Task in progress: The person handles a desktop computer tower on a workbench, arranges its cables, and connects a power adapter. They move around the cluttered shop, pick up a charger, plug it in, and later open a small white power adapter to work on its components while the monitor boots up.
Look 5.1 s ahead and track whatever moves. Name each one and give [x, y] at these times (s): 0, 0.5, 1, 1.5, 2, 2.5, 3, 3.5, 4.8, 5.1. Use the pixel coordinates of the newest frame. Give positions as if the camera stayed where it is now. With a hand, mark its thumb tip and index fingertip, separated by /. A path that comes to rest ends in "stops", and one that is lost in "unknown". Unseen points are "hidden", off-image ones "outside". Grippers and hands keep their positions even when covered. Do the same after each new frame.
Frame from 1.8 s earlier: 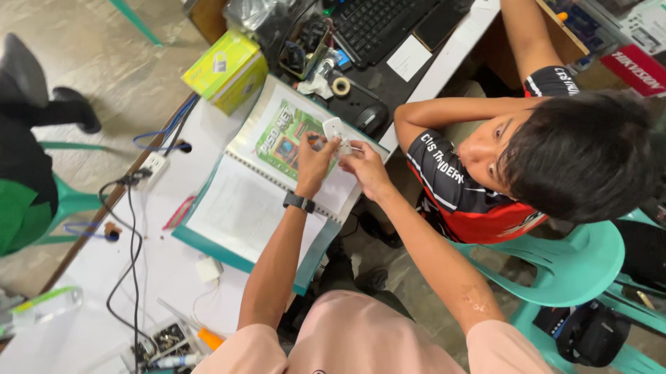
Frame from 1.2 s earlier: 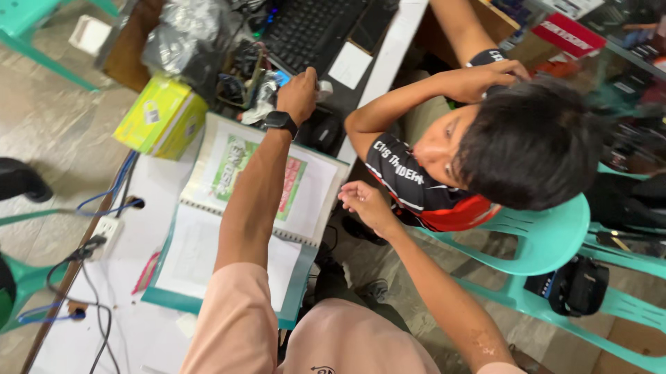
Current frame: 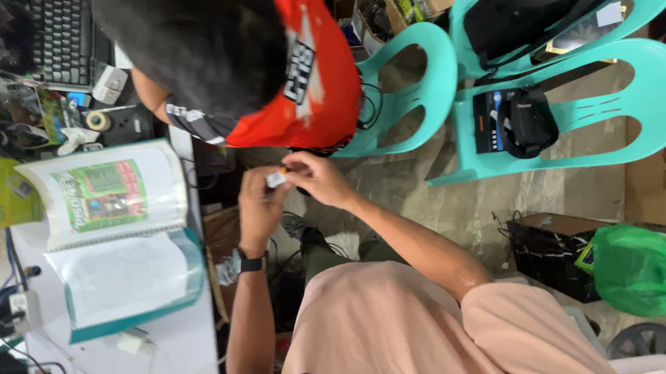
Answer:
white and orange 9V battery: [277, 179] [442, 181] [499, 177] [567, 130] [629, 132] [638, 203] [613, 219] [645, 183] outside outside
left hand: [286, 183]/[276, 171] [439, 183]/[440, 173] [505, 195]/[508, 163] [566, 144]/[592, 113] [623, 133]/[640, 126] [637, 187]/[635, 190] [604, 204]/[603, 205] [644, 183]/outside outside outside
right hand: [288, 176]/[285, 165] [450, 178]/[444, 168] [501, 170]/[496, 164] [547, 134]/[549, 128] [624, 138]/[630, 130] [635, 199]/[656, 201] [622, 225]/[632, 232] [636, 188]/[635, 186] outside outside

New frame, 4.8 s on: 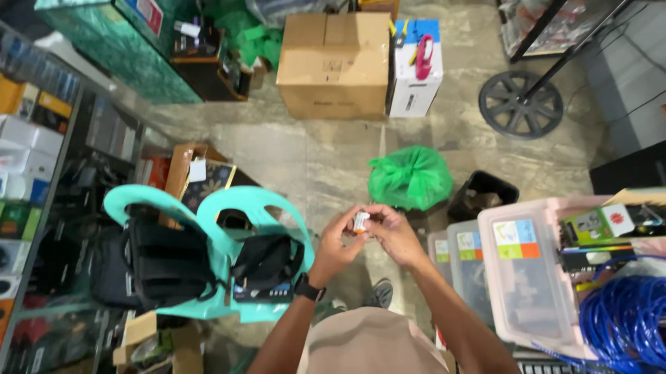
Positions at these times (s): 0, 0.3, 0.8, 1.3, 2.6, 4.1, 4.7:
white and orange 9V battery: [360, 221] [382, 206] [404, 174] [394, 165] outside hidden hidden
left hand: [366, 236]/[359, 207] [389, 220]/[384, 193] [409, 187]/[405, 158] [390, 173]/[394, 149] outside outside outside
right hand: [367, 223]/[365, 212] [390, 207]/[389, 197] [414, 180]/[411, 176] [393, 174]/[396, 170] outside outside outside

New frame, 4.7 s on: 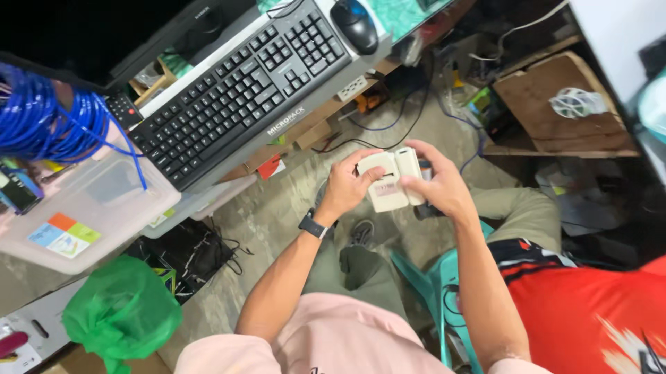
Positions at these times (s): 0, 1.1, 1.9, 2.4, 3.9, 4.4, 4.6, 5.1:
white and orange 9V battery: hidden hidden hidden hidden [466, 237] [453, 233] [456, 229] [460, 228]
cream cable tester: [391, 179] [450, 255] [422, 270] [424, 280] [415, 292] [433, 301] [432, 285] [435, 287]
cream battery cover: [375, 162] [379, 238] [375, 246] [373, 252] [384, 271] [396, 275] [399, 273] [403, 274]
left hand: [382, 167]/[378, 152] [384, 229]/[378, 229] [382, 239]/[380, 233] [400, 248]/[400, 233] [408, 249]/[416, 220] [417, 248]/[427, 221] [420, 246]/[428, 219] [424, 245]/[430, 219]
right hand: [404, 181]/[408, 146] [443, 234]/[458, 200] [414, 238]/[428, 207] [417, 246]/[428, 215] [482, 233]/[475, 217] [478, 226]/[469, 209] [473, 231]/[466, 204] [473, 234]/[469, 205]

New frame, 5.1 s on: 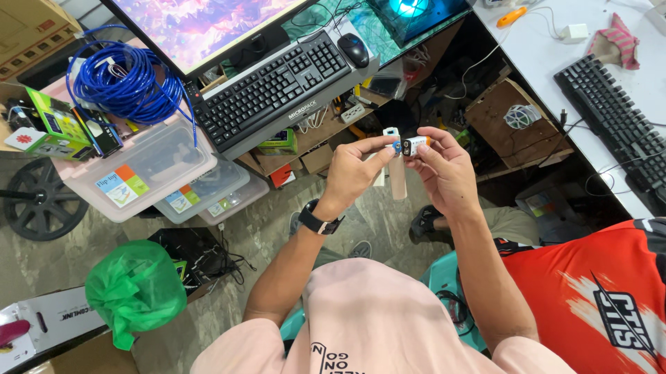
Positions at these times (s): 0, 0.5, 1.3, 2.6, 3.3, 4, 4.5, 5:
white and orange 9V battery: [415, 145] [415, 148] [405, 148] [417, 171] [418, 174] [422, 161] [431, 148] [419, 151]
cream cable tester: [396, 167] [396, 176] [389, 166] [417, 189] [413, 189] [392, 178] [398, 176] [387, 173]
cream battery cover: [379, 179] [375, 179] [376, 176] hidden hidden [380, 154] [362, 164] [361, 199]
left hand: [391, 149]/[395, 138] [387, 152]/[393, 142] [387, 148]/[387, 137] [400, 175]/[402, 161] [400, 177]/[400, 167] [381, 136]/[385, 125] [359, 165]/[363, 147] [376, 160]/[385, 174]
right hand: [423, 145]/[420, 130] [419, 152]/[421, 132] [407, 160]/[415, 148] [407, 190]/[407, 165] [408, 186]/[405, 166] [410, 175]/[415, 159] [418, 167]/[429, 154] [411, 167]/[430, 148]

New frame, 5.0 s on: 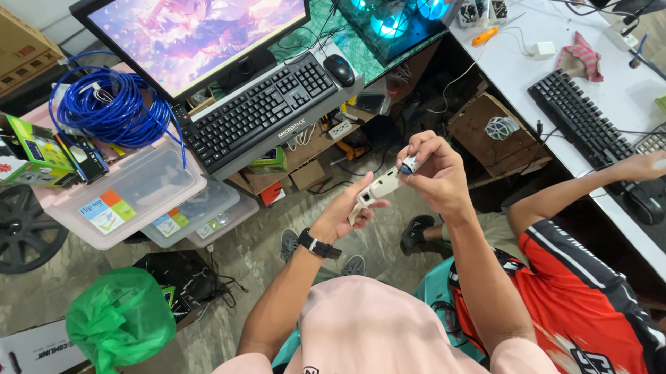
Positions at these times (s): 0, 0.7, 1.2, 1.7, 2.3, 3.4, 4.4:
white and orange 9V battery: [409, 165] [406, 157] [399, 159] [404, 162] [417, 173] [414, 180] hidden
cream cable tester: [379, 188] [373, 155] [371, 147] [378, 148] [393, 156] [401, 163] [401, 178]
cream battery cover: [354, 214] hidden hidden hidden hidden [370, 155] [392, 156]
left hand: [367, 175]/[376, 188] [370, 166]/[347, 141] [366, 162]/[343, 138] [369, 160]/[346, 129] [381, 161]/[369, 126] [383, 157]/[370, 113] [414, 192]/[395, 143]
right hand: [402, 181]/[420, 162] [397, 172]/[409, 143] [394, 172]/[401, 149] [403, 164]/[413, 129] [403, 191]/[416, 164] [404, 185]/[419, 127] [409, 171]/[401, 163]

